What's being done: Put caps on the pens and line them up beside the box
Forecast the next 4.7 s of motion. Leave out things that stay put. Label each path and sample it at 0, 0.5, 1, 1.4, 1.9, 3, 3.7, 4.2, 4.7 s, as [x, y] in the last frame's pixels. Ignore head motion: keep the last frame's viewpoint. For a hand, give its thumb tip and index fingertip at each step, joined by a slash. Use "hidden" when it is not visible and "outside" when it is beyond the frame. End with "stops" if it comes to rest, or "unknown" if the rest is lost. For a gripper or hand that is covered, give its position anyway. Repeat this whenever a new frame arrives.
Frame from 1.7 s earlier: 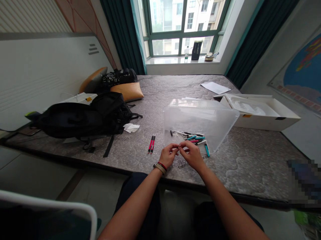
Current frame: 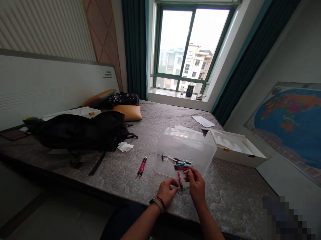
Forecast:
thin white pen refill: [179, 189] [197, 197] [196, 194] [191, 186] [185, 175] [185, 176] [180, 169] [171, 168] [171, 168]
black pen grip section: hidden hidden hidden hidden hidden hidden [183, 160] [176, 174] [175, 173]
left hand: [179, 188]/[179, 186] [196, 200]/[197, 198] [195, 197]/[197, 196] [190, 191]/[193, 189] [185, 180]/[186, 179] [185, 181]/[186, 180] [181, 175]/[182, 173] [174, 166]/[173, 167] [172, 165]/[170, 167]
right hand: [190, 170]/[187, 167] [210, 181]/[201, 178] [207, 176]/[199, 177] [191, 175]/[189, 177] [188, 171]/[184, 168] [182, 161]/[181, 161] [182, 159]/[181, 158] [179, 178]/[180, 177] [179, 177]/[180, 175]

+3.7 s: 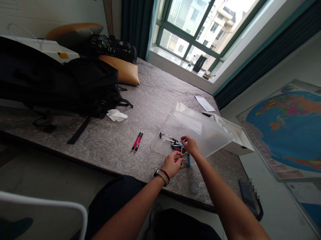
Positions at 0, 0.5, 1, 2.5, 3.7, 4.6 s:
thin white pen refill: [182, 153] [174, 151] [174, 152] [174, 153] [172, 153] [173, 151]
black pen grip section: [183, 142] [177, 157] [177, 156] stops
left hand: [182, 159]/[183, 157] [179, 151]/[176, 151] [177, 150]/[173, 150] stops
right hand: [182, 141]/[181, 140] [181, 163]/[180, 160] [181, 161]/[181, 159] [183, 158]/[177, 162] [180, 158]/[177, 161] [179, 158]/[175, 163]

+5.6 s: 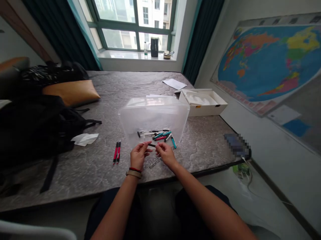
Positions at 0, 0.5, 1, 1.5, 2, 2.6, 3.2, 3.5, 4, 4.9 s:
thin white pen refill: [147, 144] [146, 143] [144, 144] [143, 144] [143, 145] [144, 143] [138, 140] [146, 147] hidden hidden
black pen grip section: [152, 145] [152, 147] [150, 147] [149, 147] [149, 148] [150, 146] [147, 145] [150, 150] [149, 150] [151, 156]
left hand: [147, 144]/[148, 144] [149, 144]/[149, 142] [139, 141]/[141, 142] [139, 143]/[141, 142] [140, 142]/[142, 143] [147, 144]/[148, 142] [143, 143]/[144, 141] [152, 147]/[151, 146] [151, 147]/[151, 147] [159, 155]/[161, 153]
right hand: [155, 145]/[156, 148] [153, 149]/[155, 149] [154, 149]/[155, 149] [153, 149]/[154, 150] [152, 150]/[153, 150] [153, 148]/[153, 148] [175, 136]/[167, 141] [165, 140]/[163, 142] [180, 138]/[172, 138] [167, 134]/[157, 132]

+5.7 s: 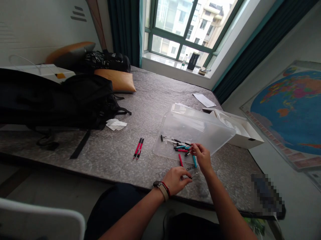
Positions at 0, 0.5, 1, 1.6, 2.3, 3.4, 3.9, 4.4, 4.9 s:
thin white pen refill: [194, 175] [189, 169] [193, 173] [191, 168] [191, 168] [184, 158] [188, 160] stops
black pen grip section: [187, 177] [183, 173] [186, 174] [185, 172] [184, 171] [183, 166] stops
left hand: [193, 180]/[193, 178] [190, 177]/[191, 175] [190, 178]/[190, 176] [188, 174]/[190, 172] [189, 174]/[189, 172] [185, 164]/[188, 162] [186, 168]/[188, 167] stops
right hand: [193, 144]/[190, 144] [177, 142]/[175, 143] [193, 145]/[190, 144] [192, 145]/[189, 144] [189, 145]/[188, 143] stops

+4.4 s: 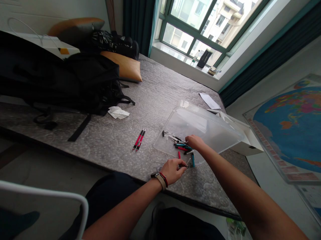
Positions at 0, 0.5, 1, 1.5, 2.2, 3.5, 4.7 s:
black pen grip section: [184, 166] [184, 166] [184, 166] [179, 161] [174, 158] [172, 155] [170, 159]
left hand: [186, 168]/[187, 167] [186, 169]/[187, 168] [186, 169]/[187, 168] [184, 163]/[184, 162] [176, 155]/[176, 155] [173, 158]/[174, 157] [169, 149]/[174, 160]
right hand: [189, 143]/[187, 143] [188, 142]/[187, 143] [187, 143]/[187, 142] [197, 143]/[194, 143] [200, 151]/[201, 151] [188, 157]/[186, 150] [185, 147]/[182, 144]

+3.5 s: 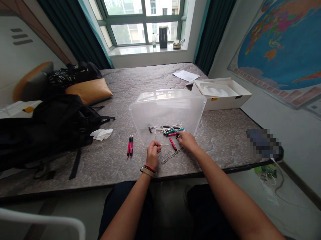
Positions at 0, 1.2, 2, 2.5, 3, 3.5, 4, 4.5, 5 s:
teal pen barrel: [172, 132] [172, 132] [172, 132] [172, 132] [172, 132] [172, 132] [172, 132] [166, 125] [160, 140]
left hand: [158, 148]/[159, 146] [149, 142]/[161, 148] [149, 142]/[156, 151] [149, 140]/[155, 153] [154, 140]/[158, 153] [138, 139]/[151, 149] [140, 137]/[150, 148] [143, 136]/[151, 149] [152, 136]/[156, 141]
right hand: [179, 138]/[176, 133] [173, 132]/[171, 130] [173, 127]/[172, 123] [181, 125]/[180, 124] [174, 123]/[174, 123] [174, 126]/[175, 124] [175, 125]/[174, 123] [171, 125]/[171, 124] [164, 141]/[165, 139]

